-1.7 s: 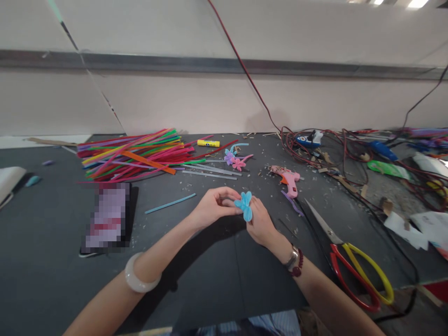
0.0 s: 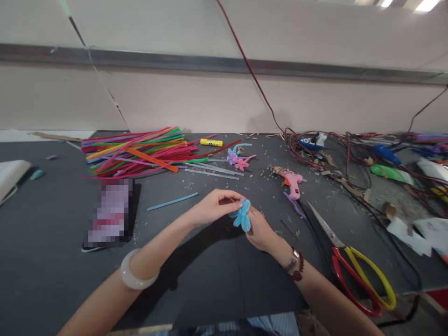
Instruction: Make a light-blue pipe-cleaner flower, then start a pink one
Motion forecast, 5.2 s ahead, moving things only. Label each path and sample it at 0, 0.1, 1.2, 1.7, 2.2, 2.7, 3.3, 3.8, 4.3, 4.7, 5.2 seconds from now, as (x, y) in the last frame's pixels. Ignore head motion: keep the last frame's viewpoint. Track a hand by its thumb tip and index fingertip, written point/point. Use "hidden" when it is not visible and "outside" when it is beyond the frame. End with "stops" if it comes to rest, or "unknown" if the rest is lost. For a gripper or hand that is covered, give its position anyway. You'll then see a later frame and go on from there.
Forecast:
light-blue pipe-cleaner flower: (242, 215) (241, 216) (252, 206) (250, 204) (256, 205) (257, 207) (250, 205) (247, 203) (245, 205) (240, 198) (239, 202)
left hand: (243, 205)/(249, 204) (244, 206)/(249, 206) (261, 220)/(258, 236) (252, 215)/(258, 218) (265, 221)/(270, 245) (248, 212)/(257, 206) (246, 208)/(251, 211) (244, 206)/(249, 206) (242, 209)/(246, 208) (239, 205)/(240, 205) (240, 207)/(237, 209)
right hand: (247, 224)/(232, 210) (246, 225)/(231, 213) (251, 214)/(247, 213) (248, 211)/(246, 213) (253, 211)/(249, 217) (252, 211)/(244, 209) (247, 209)/(237, 205) (243, 214)/(238, 194) (245, 221)/(243, 190) (246, 215)/(237, 198) (245, 207)/(242, 199)

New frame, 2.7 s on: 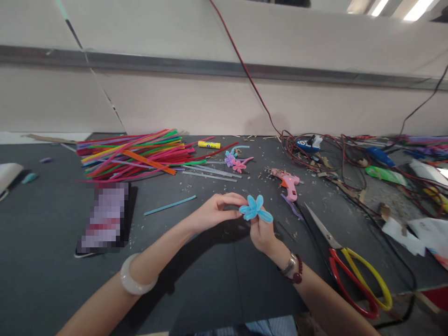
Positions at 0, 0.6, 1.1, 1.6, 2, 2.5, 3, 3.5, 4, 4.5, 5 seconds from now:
light-blue pipe-cleaner flower: (255, 210) (248, 207) (244, 206) (243, 208) (238, 201) (237, 204) (236, 204) (241, 210) stops
left hand: (245, 215)/(255, 208) (243, 211)/(248, 213) (241, 209)/(247, 209) (240, 212)/(244, 210) (236, 208)/(238, 207) (238, 210)/(234, 211) (236, 212)/(237, 210) (239, 217)/(238, 218) stops
right hand: (250, 213)/(241, 212) (245, 212)/(234, 207) (241, 217)/(236, 196) (243, 224)/(241, 193) (244, 217)/(234, 200) (242, 209)/(240, 202) (242, 211)/(238, 205) (247, 203)/(241, 199) (246, 205)/(249, 206) (246, 208)/(245, 205) (244, 212)/(244, 209)

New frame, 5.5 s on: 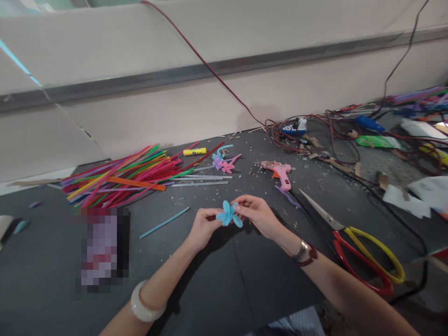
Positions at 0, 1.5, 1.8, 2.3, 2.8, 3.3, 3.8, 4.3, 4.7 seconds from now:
light-blue pipe-cleaner flower: (229, 215) (225, 210) (225, 207) (224, 205) (222, 206) (223, 205) (223, 206) (229, 215) (229, 214)
left hand: (230, 219)/(231, 221) (226, 215)/(228, 216) (224, 212)/(225, 211) (226, 213)/(226, 209) (224, 211)/(224, 210) (223, 211)/(224, 212) (223, 213)/(224, 214) (232, 221)/(231, 223) (231, 221)/(229, 221)
right hand: (236, 210)/(233, 207) (233, 212)/(231, 206) (227, 222)/(230, 211) (235, 216)/(225, 209) (234, 216)/(228, 209) (227, 211)/(227, 224) (222, 214)/(222, 223) (235, 205)/(228, 198) (233, 206)/(233, 209)

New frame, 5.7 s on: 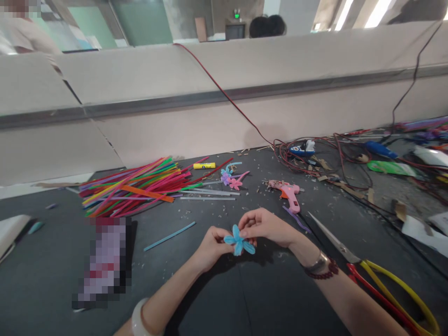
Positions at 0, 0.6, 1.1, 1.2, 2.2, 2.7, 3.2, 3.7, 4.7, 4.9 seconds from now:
light-blue pipe-cleaner flower: (239, 241) (239, 242) (241, 246) (241, 246) (232, 228) (227, 218) (232, 219) (231, 220) (237, 218) (239, 219)
left hand: (240, 249)/(238, 250) (241, 250)/(236, 252) (243, 253)/(241, 254) (243, 253)/(240, 255) (236, 235)/(235, 240) (229, 223)/(230, 222) (230, 227)/(235, 222) (230, 228)/(230, 228) (235, 235)/(243, 227) (234, 235)/(242, 227)
right hand: (239, 232)/(238, 231) (241, 239)/(247, 237) (239, 236)/(235, 237) (238, 240)/(235, 237) (242, 228)/(243, 223) (236, 231)/(231, 222) (237, 225)/(233, 221) (236, 227)/(232, 225) (242, 224)/(236, 225) (243, 225)/(237, 225)

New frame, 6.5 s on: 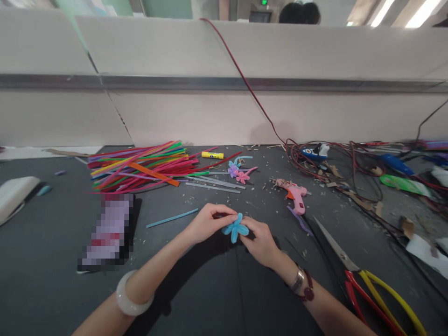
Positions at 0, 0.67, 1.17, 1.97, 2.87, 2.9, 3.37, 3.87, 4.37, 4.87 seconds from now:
light-blue pipe-cleaner flower: (236, 228) (238, 225) (241, 220) (245, 216) (240, 219) (240, 219) (240, 220) (237, 217) (238, 220) (235, 216)
left hand: (236, 218)/(240, 219) (234, 220)/(240, 217) (241, 230)/(242, 210) (240, 222)/(242, 208) (239, 224)/(242, 221) (239, 224)/(242, 221) (240, 225)/(242, 228) (238, 224)/(239, 224) (240, 227)/(240, 229) (235, 223)/(235, 220)
right hand: (240, 232)/(233, 231) (238, 231)/(240, 233) (244, 227)/(244, 229) (247, 223)/(246, 223) (248, 222)/(241, 222) (247, 222)/(242, 222) (244, 222)/(245, 225) (243, 222)/(240, 223) (243, 226)/(243, 225) (243, 230)/(239, 221)

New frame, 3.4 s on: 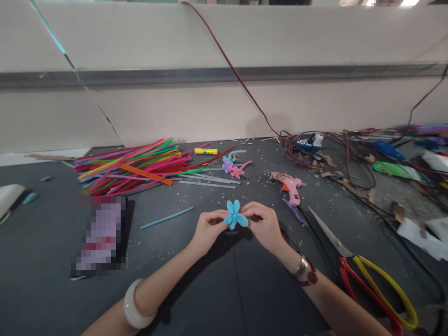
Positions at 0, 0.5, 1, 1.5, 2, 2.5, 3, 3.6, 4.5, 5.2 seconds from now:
left hand: (235, 221)/(237, 223) (232, 220)/(234, 219) (234, 224)/(235, 225) (230, 219)/(230, 216) (231, 220)/(230, 221) (234, 225)/(235, 222) (236, 227)/(238, 226) (232, 220)/(231, 218) (236, 226)/(235, 228) (237, 228)/(234, 230)
right hand: (239, 218)/(239, 220) (238, 218)/(234, 219) (237, 222)/(237, 220) (237, 226)/(233, 217) (239, 221)/(235, 212) (240, 221)/(233, 212) (243, 217)/(238, 214) (238, 224)/(236, 220) (240, 222)/(235, 225) (240, 225)/(237, 226)

